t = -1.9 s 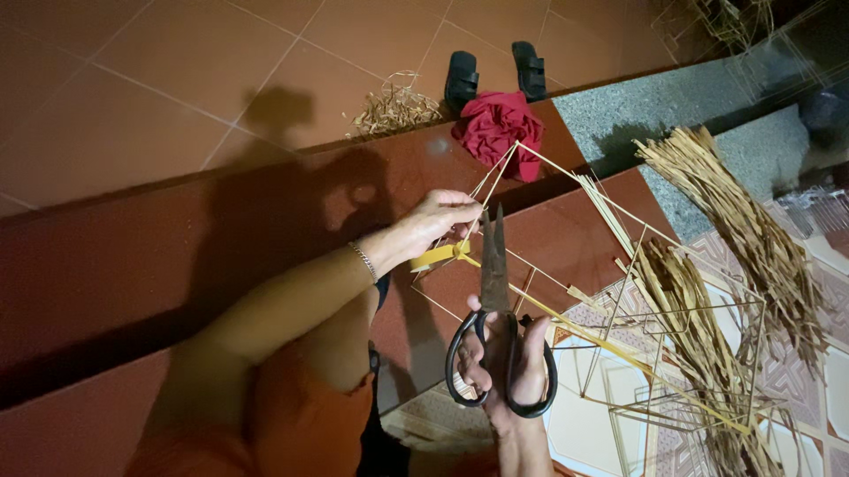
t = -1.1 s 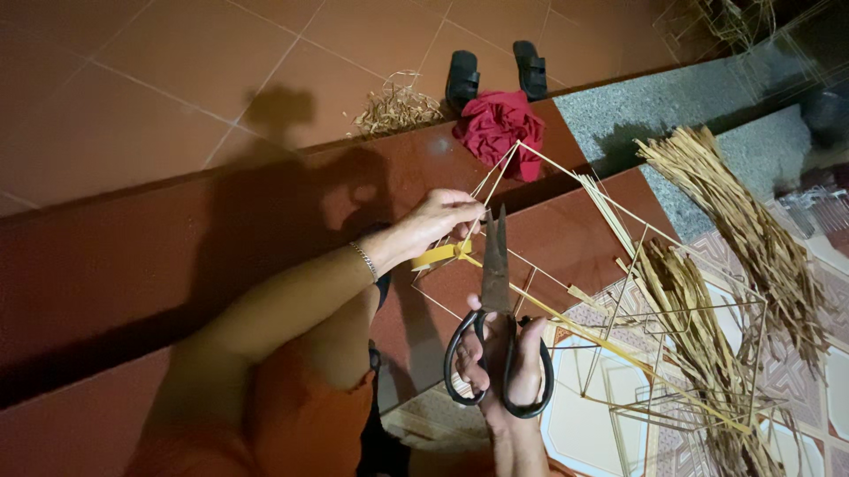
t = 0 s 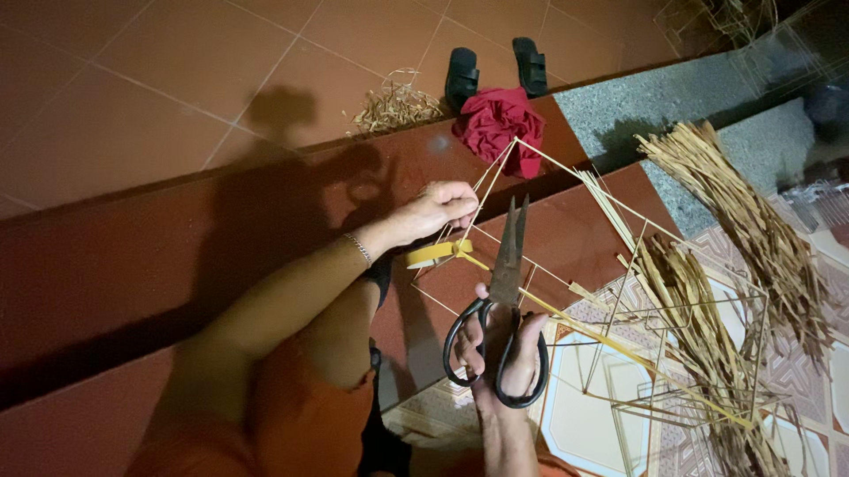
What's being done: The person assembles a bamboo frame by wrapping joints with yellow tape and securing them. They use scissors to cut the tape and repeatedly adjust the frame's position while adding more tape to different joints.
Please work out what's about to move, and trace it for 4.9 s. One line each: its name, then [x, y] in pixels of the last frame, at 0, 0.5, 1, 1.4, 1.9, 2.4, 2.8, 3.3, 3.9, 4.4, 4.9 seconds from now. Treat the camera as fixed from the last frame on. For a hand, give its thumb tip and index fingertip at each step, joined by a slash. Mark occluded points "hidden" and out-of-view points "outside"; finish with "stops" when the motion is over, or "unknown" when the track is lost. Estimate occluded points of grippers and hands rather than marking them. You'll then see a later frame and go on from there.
black-handled scissors: [501, 307] [503, 304] [509, 315] [507, 340] [491, 344] [486, 344] [482, 341] [484, 345] [483, 339] [481, 334] [477, 332]
left hand: [476, 205]/[473, 216] [465, 209]/[462, 221] [450, 211]/[453, 219] [465, 233]/[469, 240] [463, 226]/[473, 233] [466, 224]/[476, 232] [466, 226]/[477, 232] [466, 227]/[475, 234] stops
right hand: [551, 317]/[478, 288] [551, 313]/[479, 287] [559, 329]/[484, 294] [554, 356]/[476, 323] [549, 352]/[460, 338] [546, 355]/[456, 337] [543, 355]/[456, 335] [548, 359]/[459, 342] [546, 353]/[459, 334] [535, 341]/[454, 330] [523, 341]/[452, 328]

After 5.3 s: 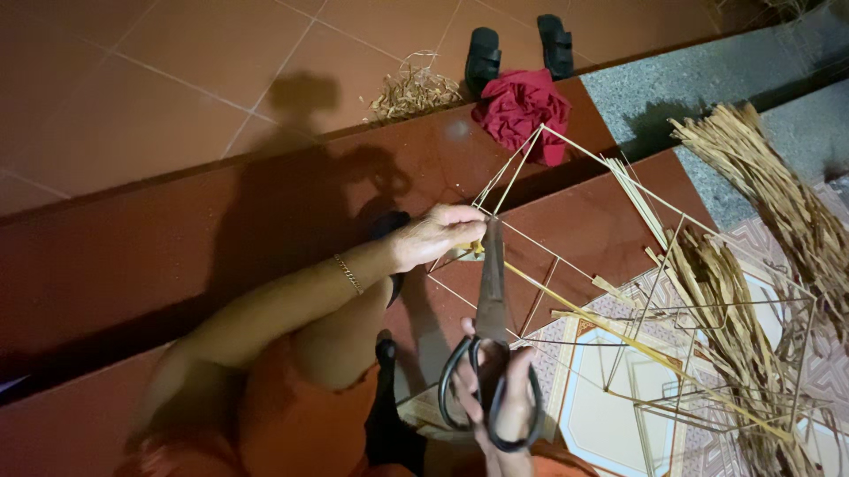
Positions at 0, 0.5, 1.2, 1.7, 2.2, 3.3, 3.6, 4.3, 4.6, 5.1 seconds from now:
black-handled scissors: [491, 339] [498, 366] [445, 379] [429, 360] [429, 360] [431, 385] stops
large bamboo stick box frame: [621, 285] [621, 288] [615, 287] [614, 289] [617, 287] [612, 313] [610, 315] [612, 306] [615, 305] [594, 292]
left hand: [482, 231]/[491, 237] [485, 234]/[485, 235] [475, 224]/[470, 234] [482, 245]/[462, 229] [419, 191]/[410, 186] [529, 303]/[523, 301] [526, 297]/[522, 291] [575, 332]/[585, 316] [631, 364]/[631, 361] [617, 341]/[600, 340]
right hand: [536, 352]/[464, 324] [536, 397]/[478, 344] [434, 389]/[445, 369] [424, 386]/[445, 356] [434, 389]/[448, 360] [671, 394]/[654, 394] [634, 361]/[634, 360] [651, 366]/[661, 356] [654, 368]/[646, 367] [757, 420]/[738, 407]

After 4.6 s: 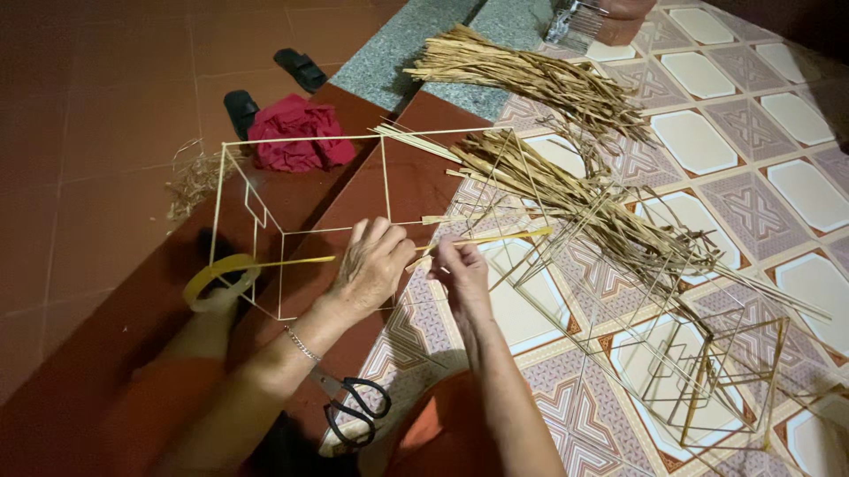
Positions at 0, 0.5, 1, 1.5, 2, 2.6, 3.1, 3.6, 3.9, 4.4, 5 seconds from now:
yellow tape roll: [220, 282] [220, 282] [220, 282] [227, 289] [204, 305] [228, 306] [306, 147] [467, 254] [445, 263] [310, 228] [188, 216]
large bamboo stick box frame: [385, 223] [380, 224] [410, 221] [334, 247] [355, 243] [361, 240] [341, 186] [393, 200] [398, 210] [408, 209] [417, 209]
left hand: [408, 255]/[407, 253] [406, 247]/[399, 255] [373, 289]/[369, 260] [222, 301]/[202, 298] [190, 302]/[191, 298] [208, 293]/[214, 293] [274, 188]/[280, 166] [445, 243]/[469, 234] [460, 246]/[469, 242] [315, 188]/[309, 209] [237, 208]/[189, 204]
right hand: [445, 245]/[443, 248] [545, 226]/[529, 227] [557, 232]/[535, 246] [259, 281]/[254, 265] [259, 265]/[275, 275] [252, 261]/[257, 260] [366, 64]/[360, 69] [567, 209]/[555, 223] [547, 237]/[532, 241] [554, 224]/[538, 232] [562, 231]/[547, 245]

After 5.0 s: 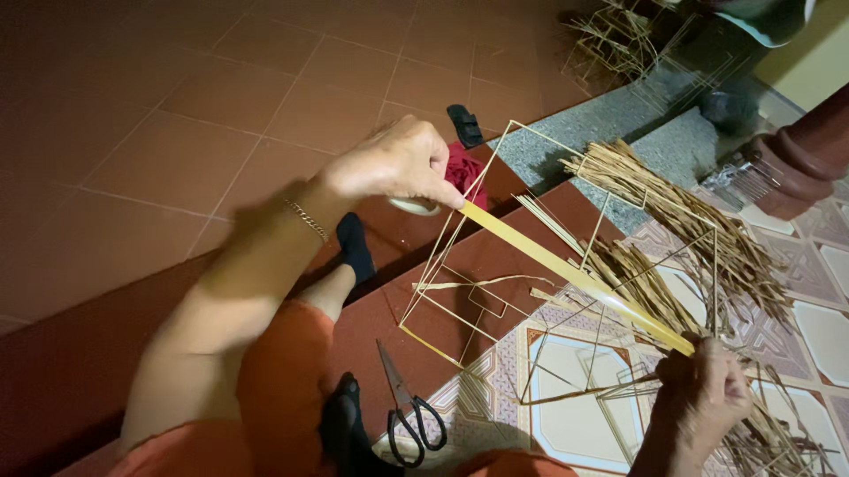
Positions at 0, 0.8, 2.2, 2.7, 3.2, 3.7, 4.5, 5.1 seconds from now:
yellow tape roll: [417, 196] [423, 223] [452, 253] [448, 257] [452, 258] [455, 256] [453, 254] [426, 241]
large bamboo stick box frame: [557, 268] [559, 266] [580, 268] [567, 266] [574, 268] [571, 267] [566, 263] [561, 268]
left hand: [454, 205]/[422, 189] [473, 223]/[467, 213] [491, 245]/[481, 241] [491, 251]/[478, 251] [498, 249]/[492, 243] [499, 241]/[489, 242] [488, 248]/[478, 243] [435, 223]/[441, 224]
right hand: [711, 343]/[687, 350] [683, 322]/[696, 318] [624, 313]/[642, 286] [568, 279]/[573, 291] [510, 251]/[519, 261] [508, 254]/[526, 269] [581, 276]/[569, 240] [557, 272]/[571, 271]

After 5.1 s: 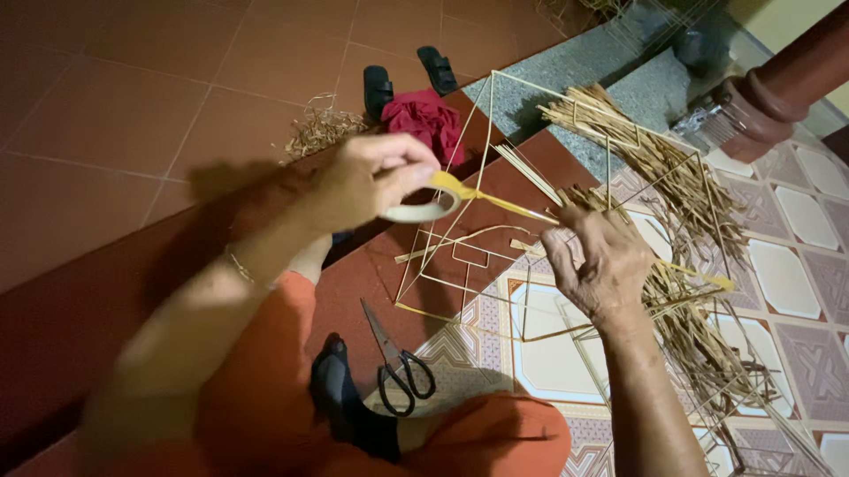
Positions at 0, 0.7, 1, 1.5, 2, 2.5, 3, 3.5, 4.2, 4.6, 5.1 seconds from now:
yellow tape roll: [421, 196] [405, 235] [401, 239] [487, 169] [653, 265] [633, 312] [574, 261] [449, 197] [375, 179] [379, 178] [406, 176]
large bamboo stick box frame: [560, 223] [552, 228] [551, 230] [564, 207] [517, 217] [507, 243] [512, 247] [528, 258] [528, 259] [532, 258] [533, 250]
left hand: [430, 176]/[436, 177] [453, 206]/[448, 210] [452, 211]/[453, 209] [468, 199]/[474, 193] [614, 259]/[613, 265] [596, 314]/[590, 318] [513, 256]/[489, 268] [424, 184]/[418, 194] [409, 197]/[374, 164] [408, 194]/[381, 173] [406, 185]/[412, 181]
right hand: [555, 228]/[570, 226] [526, 212]/[537, 195] [477, 188]/[496, 190] [619, 125]/[610, 127] [702, 291]/[684, 280] [647, 358]/[633, 358] [653, 357]/[644, 353] [664, 361]/[651, 362] [662, 363]/[645, 360] [662, 368]/[648, 370] [668, 353]/[647, 351]

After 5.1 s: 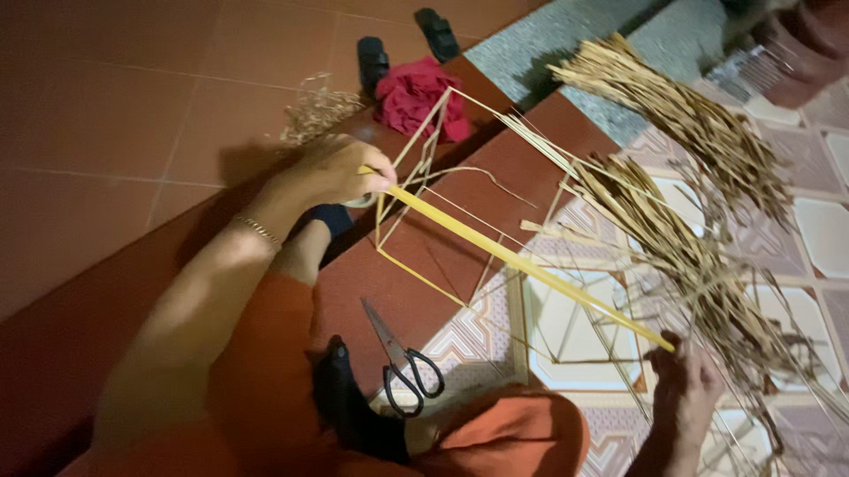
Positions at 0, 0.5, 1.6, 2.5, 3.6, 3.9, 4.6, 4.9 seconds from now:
yellow tape roll: [358, 189] hidden hidden [376, 261] stops
left hand: [382, 185]/[390, 180] [394, 248]/[380, 246] [387, 255]/[381, 249] [448, 262]/[458, 262] [471, 263]/[454, 259] [462, 259]/[438, 258] stops
right hand: [690, 343]/[666, 339] [707, 281]/[712, 278] [679, 309]/[691, 300] [527, 277]/[538, 278] [517, 273]/[535, 281] [534, 266]/[568, 242] [583, 277]/[567, 274] [580, 281]/[565, 276]

